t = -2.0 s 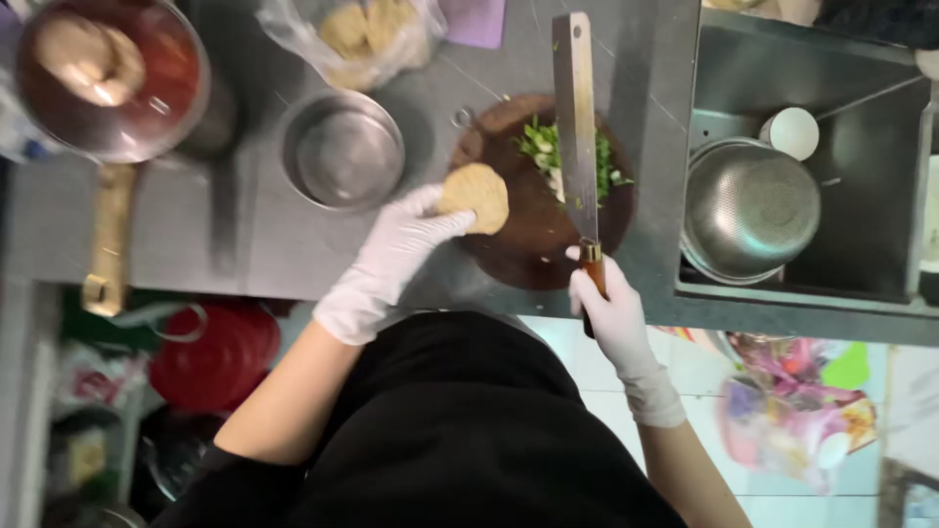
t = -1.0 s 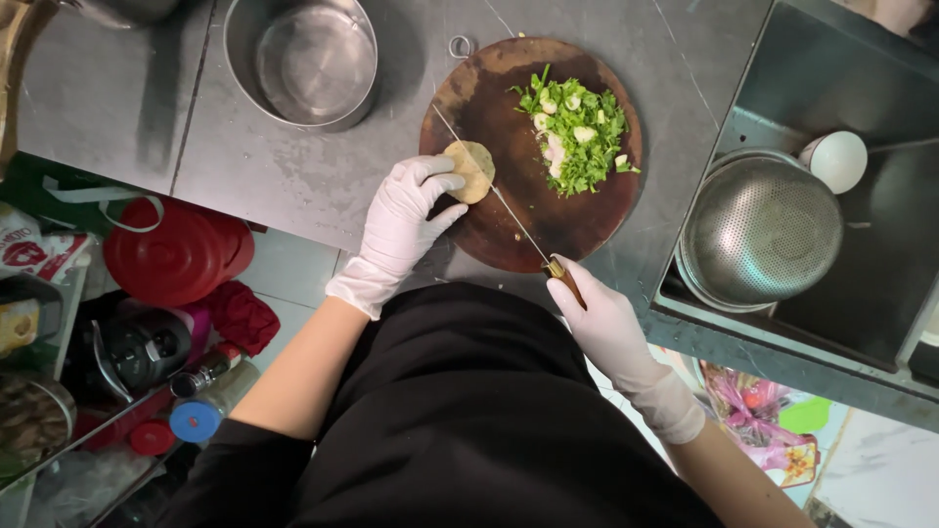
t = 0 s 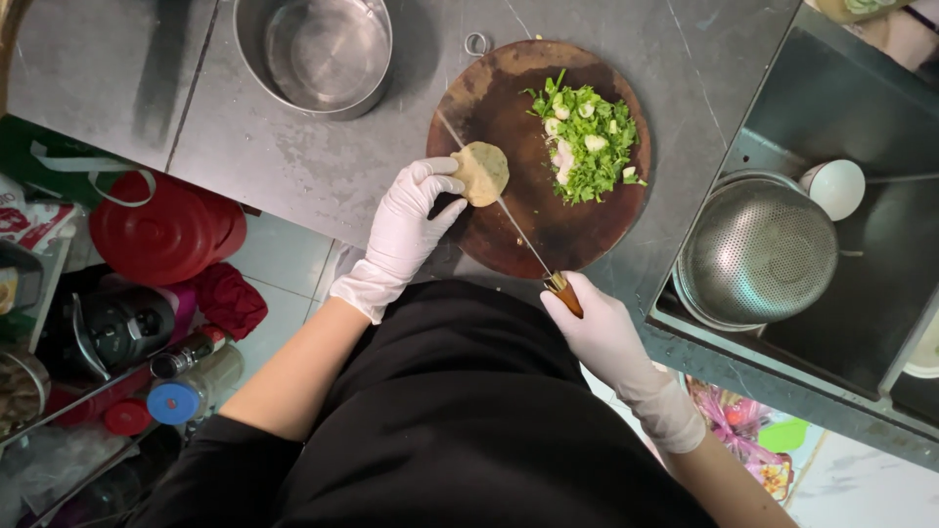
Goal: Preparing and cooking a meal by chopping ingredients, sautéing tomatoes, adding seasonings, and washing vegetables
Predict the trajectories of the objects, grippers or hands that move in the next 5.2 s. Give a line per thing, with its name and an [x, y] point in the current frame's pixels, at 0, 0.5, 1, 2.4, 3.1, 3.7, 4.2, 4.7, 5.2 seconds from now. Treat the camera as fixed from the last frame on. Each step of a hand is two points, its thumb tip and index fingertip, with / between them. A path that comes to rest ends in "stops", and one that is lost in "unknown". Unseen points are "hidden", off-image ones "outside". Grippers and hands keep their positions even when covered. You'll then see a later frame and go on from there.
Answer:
kitchen knife with wooden handle: [511, 217] [508, 213] [513, 209] [510, 207] [506, 189] [557, 173] [565, 173] [556, 166] [565, 179]
round tan fish cake: [478, 173] [478, 172] [478, 172] [479, 171] [479, 167] [493, 167] [467, 119] [320, 72] [320, 72]
left hand: [463, 206]/[460, 191] [456, 204]/[456, 188] [457, 202]/[457, 188] [475, 206]/[477, 188] [478, 193]/[462, 163] [488, 189]/[510, 134] [462, 149]/[499, 130] outside outside
right hand: [543, 294]/[553, 277] [542, 290]/[549, 277] [544, 287]/[552, 271] [547, 275]/[546, 283] [538, 257]/[534, 269] [580, 241]/[552, 262] [581, 233]/[550, 261] [572, 236]/[545, 256] [579, 257]/[555, 270]

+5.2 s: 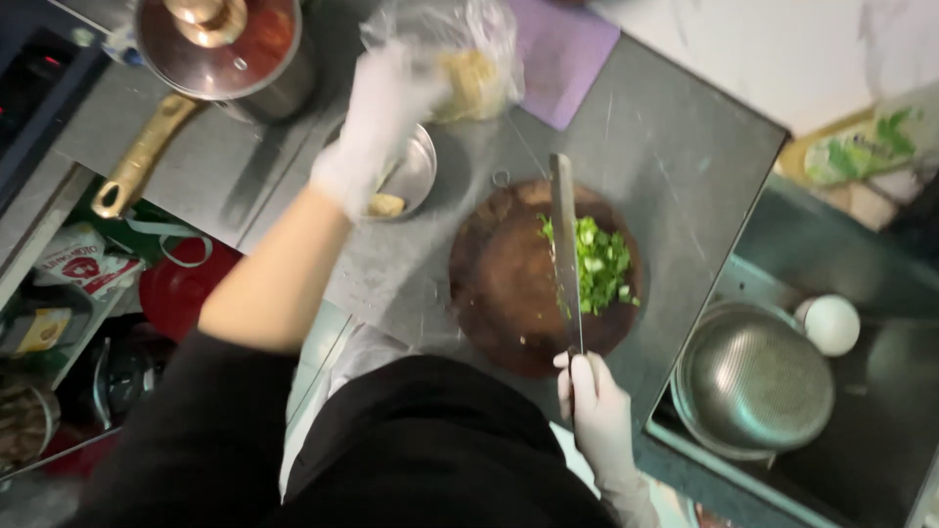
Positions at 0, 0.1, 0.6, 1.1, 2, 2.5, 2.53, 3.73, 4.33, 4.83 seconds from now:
kitchen knife with wooden handle: [569, 290] [563, 294] [523, 319] [529, 325] [520, 324] [512, 291] [512, 291] [551, 287] stops
round tan fish cake: [445, 84] [486, 217] [498, 272] [498, 272] [498, 273] [500, 266] [502, 265] [481, 223] [444, 200] [410, 179]
left hand: [453, 78]/[456, 76] [481, 216]/[488, 225] [485, 294]/[482, 273] [490, 278]/[485, 256] [489, 280]/[473, 284] [496, 285]/[486, 268] [497, 288]/[488, 272] [489, 243]/[474, 236] [500, 83]/[473, 71] [405, 68]/[395, 59]
right hand: [578, 360]/[556, 369] [564, 370]/[559, 363] [551, 394]/[550, 399] [553, 395]/[546, 407] [549, 399]/[555, 399] [531, 350]/[534, 368] [531, 349]/[534, 369] [564, 342]/[544, 363] [564, 341]/[545, 360] [568, 350]/[550, 366]

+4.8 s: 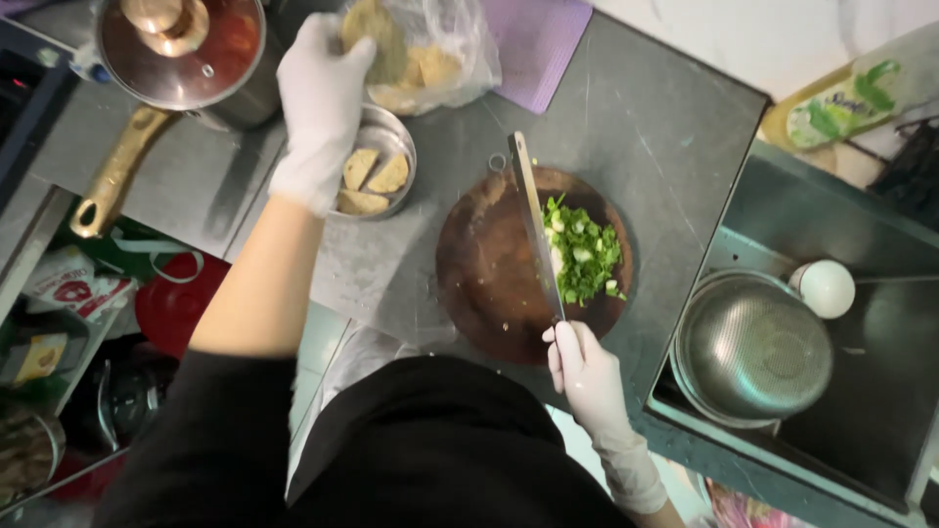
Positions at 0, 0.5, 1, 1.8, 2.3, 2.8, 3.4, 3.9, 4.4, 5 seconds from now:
kitchen knife with wooden handle: [546, 267] [522, 299] [527, 314] [535, 273] [556, 274] [550, 282] [545, 272] [539, 272] [542, 285] [521, 318]
round tan fish cake: [374, 40] [495, 265] [497, 264] [500, 266] [505, 270] [373, 172] [367, 180] stops
left hand: [375, 56]/[365, 48] [484, 270]/[474, 249] [484, 270]/[473, 250] [492, 284]/[483, 272] [505, 278]/[506, 238] [379, 170]/[361, 147] [468, 68]/[443, 68] [442, 55]/[442, 42] [482, 246]/[470, 233] [477, 274]/[464, 264]
right hand: [562, 327]/[545, 345] [552, 365]/[544, 378] [555, 381]/[556, 386] [555, 336]/[540, 357] [573, 335]/[552, 354] [567, 335]/[549, 357] [559, 331]/[541, 350] [555, 330]/[538, 349] [564, 346]/[548, 365] [548, 384]/[544, 395]

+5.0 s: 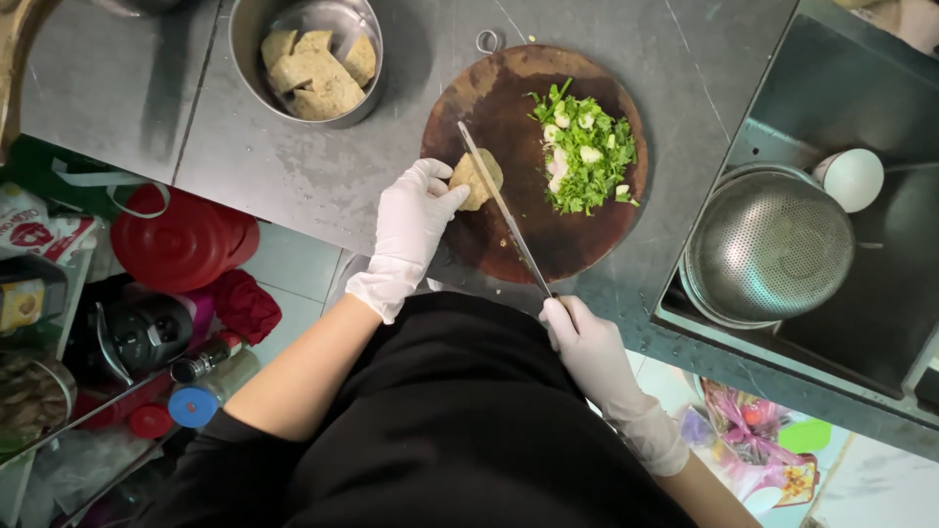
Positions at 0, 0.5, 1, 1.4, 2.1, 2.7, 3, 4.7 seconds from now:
kitchen knife with wooden handle: [518, 238] [524, 245] [521, 245] [523, 245] [510, 216] [514, 225] [527, 212] [536, 178]
round tan fish cake: [475, 179] [489, 196] [489, 196] [491, 197] [486, 195] [482, 206] [486, 195] hidden
left hand: [466, 190]/[451, 179] [478, 209]/[465, 211] [478, 203]/[466, 177] [480, 204]/[465, 180] [483, 222]/[477, 204] [481, 231]/[479, 210] [477, 223]/[473, 202] outside
right hand: [549, 306]/[545, 318] [554, 312]/[549, 323] [550, 309]/[555, 321] [550, 309]/[557, 323] [541, 270]/[534, 292] [545, 270]/[528, 302] [553, 272]/[536, 303] [553, 235]/[524, 265]

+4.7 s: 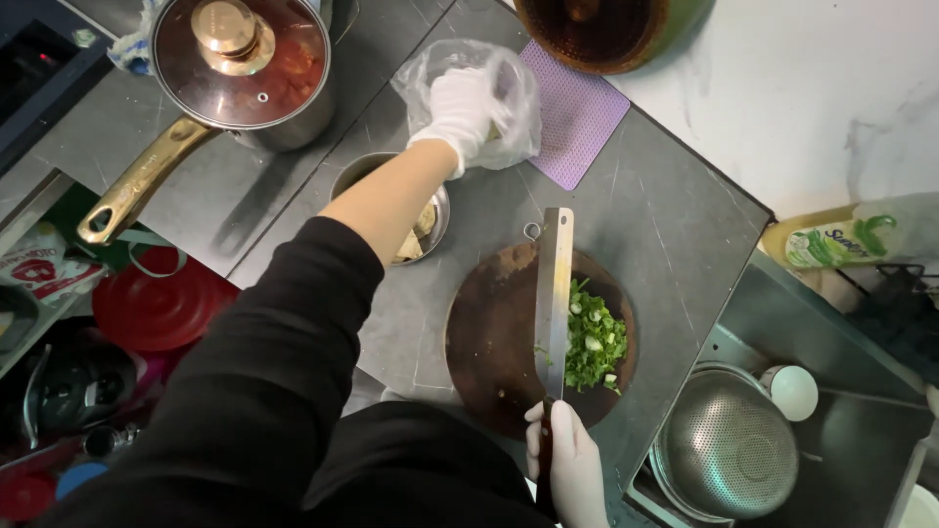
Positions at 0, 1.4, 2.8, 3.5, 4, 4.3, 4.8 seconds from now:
kitchen knife with wooden handle: [552, 349] [512, 383] [562, 357] [561, 344] [540, 353] [518, 377] [515, 360]
round tan fish cake: hidden [494, 325] [415, 200] [397, 205] [385, 209] stops
round tan fish cake: hidden hidden [460, 126] [489, 253] [506, 327] [495, 322] [496, 322]
left hand: [501, 112]/[487, 70] [483, 328]/[475, 309] [425, 229]/[398, 222] [466, 93]/[464, 97] [505, 324]/[495, 301] [489, 327]/[478, 294] [491, 328]/[482, 299]
right hand: [559, 403]/[528, 424] [532, 457]/[533, 456] [568, 415]/[542, 432] [565, 404]/[541, 418] [554, 414]/[534, 432] [539, 451]/[529, 466] [532, 430]/[524, 456]

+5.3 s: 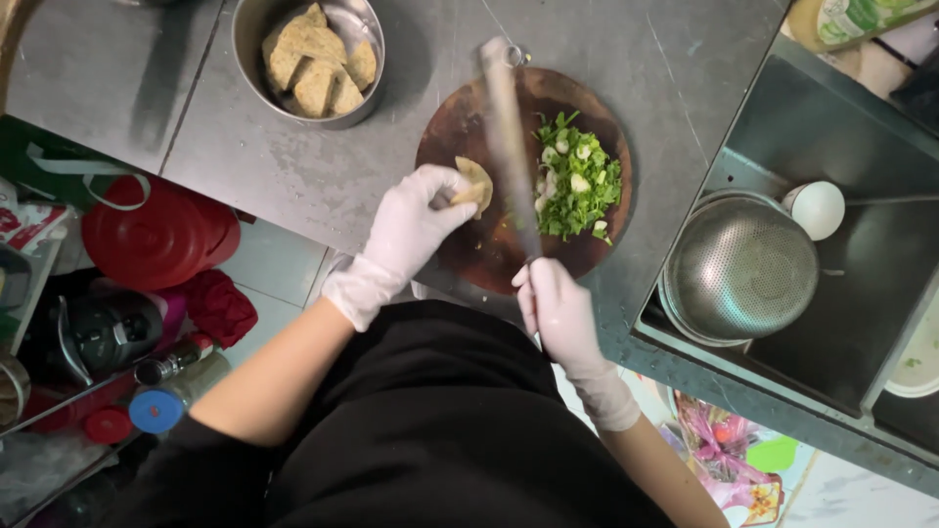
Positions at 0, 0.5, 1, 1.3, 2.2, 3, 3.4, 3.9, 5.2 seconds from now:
kitchen knife with wooden handle: [521, 198] [531, 211] [516, 198] [515, 186] [541, 187] [495, 248] [498, 250] [477, 208] [513, 195]
round tan fish cake: [471, 186] [485, 204] [304, 42] [304, 42] [304, 42] [304, 42] [304, 42] [304, 42] hidden
round tan fish cake: outside outside outside outside outside [454, 183] [456, 180] [456, 177] [306, 6]
left hand: [478, 212]/[466, 195] [488, 210]/[478, 189] [300, 71]/[299, 46] outside outside [456, 195]/[436, 162] [456, 196]/[439, 177] [458, 207]/[446, 176] [297, 35]/[282, 11]
right hand: [536, 263]/[516, 286] [544, 265]/[520, 290] [530, 257]/[508, 284] [529, 241]/[503, 266] [550, 247]/[522, 264] [525, 314]/[525, 321] [528, 313]/[526, 326] [509, 264]/[503, 288] [535, 252]/[515, 276]

